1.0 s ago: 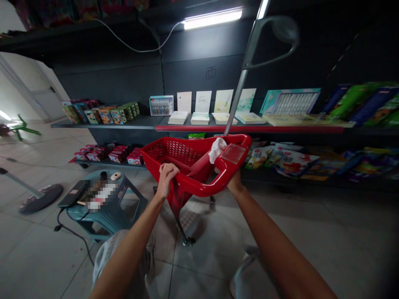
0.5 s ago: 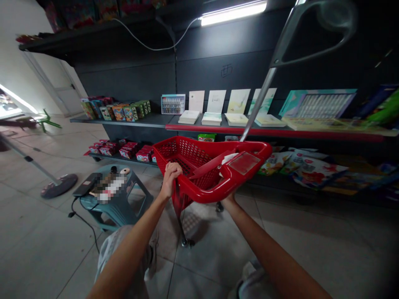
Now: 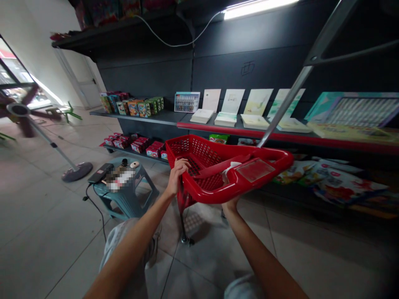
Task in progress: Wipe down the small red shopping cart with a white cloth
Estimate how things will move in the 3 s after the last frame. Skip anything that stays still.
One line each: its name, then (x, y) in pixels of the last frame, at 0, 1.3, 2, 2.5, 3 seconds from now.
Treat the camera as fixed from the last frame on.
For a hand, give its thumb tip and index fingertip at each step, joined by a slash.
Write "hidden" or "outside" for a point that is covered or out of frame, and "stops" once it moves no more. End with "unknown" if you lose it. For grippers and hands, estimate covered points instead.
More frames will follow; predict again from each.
small red shopping cart: (209, 170) (207, 168) (205, 170) (197, 173) (194, 176)
white cloth: (231, 169) hidden (248, 187) (269, 180) (337, 178)
left hand: (182, 166)/(186, 174) (198, 178)/(206, 182) (185, 174)/(190, 182) (161, 171)/(165, 176) (150, 166)/(153, 171)

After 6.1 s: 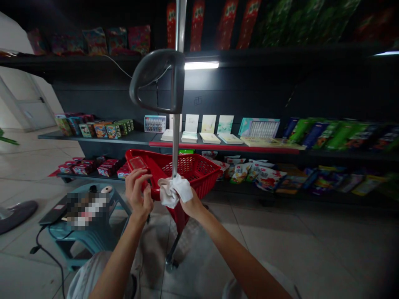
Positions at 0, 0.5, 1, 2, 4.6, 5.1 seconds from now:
small red shopping cart: (178, 176) (182, 177) (181, 183) (180, 180) (180, 182) (183, 183)
white cloth: (175, 190) (197, 189) (212, 188) (160, 189) (218, 188) (216, 191)
left hand: (148, 185)/(151, 177) (170, 188)/(171, 176) (162, 184)/(161, 178) (147, 184)/(155, 174) (159, 184)/(161, 175) (164, 187)/(162, 179)

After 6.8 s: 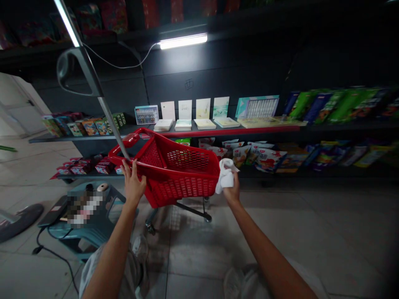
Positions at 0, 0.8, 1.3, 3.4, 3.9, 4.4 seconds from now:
small red shopping cart: (171, 172) (165, 171) (162, 174) hidden (181, 183) (188, 179)
white cloth: (226, 175) (203, 187) (195, 191) (207, 195) (226, 184) (194, 195)
left hand: (144, 177)/(134, 159) (167, 181)/(151, 178) (168, 183)/(148, 183) unknown
right hand: (220, 176)/(221, 169) (206, 192)/(199, 185) (198, 197)/(191, 189) (212, 197)/(206, 192) (231, 176)/(230, 173) (195, 184)/(191, 184)

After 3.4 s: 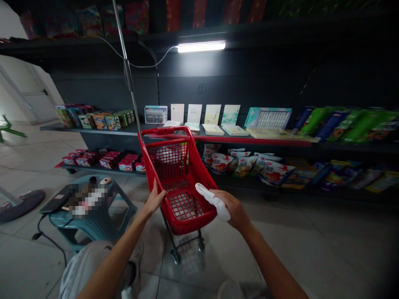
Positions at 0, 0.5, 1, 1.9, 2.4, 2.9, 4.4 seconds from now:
small red shopping cart: hidden (187, 185) (197, 183) stops
white cloth: (213, 201) (234, 192) (200, 200) (192, 196) (192, 201) hidden (197, 207)
right hand: (218, 203)/(213, 198) (240, 185)/(239, 181) (202, 188)/(197, 188) (210, 180)/(203, 182) (200, 192)/(199, 198) unknown

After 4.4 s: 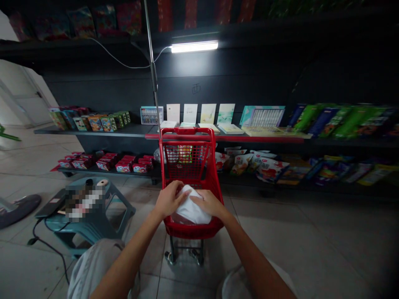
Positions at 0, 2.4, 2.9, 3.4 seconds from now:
white cloth: (192, 206) hidden (190, 148) (169, 190)
left hand: (187, 192)/(185, 189) (170, 194)/(168, 179) (169, 193)/(168, 178) (168, 188)/(165, 177)

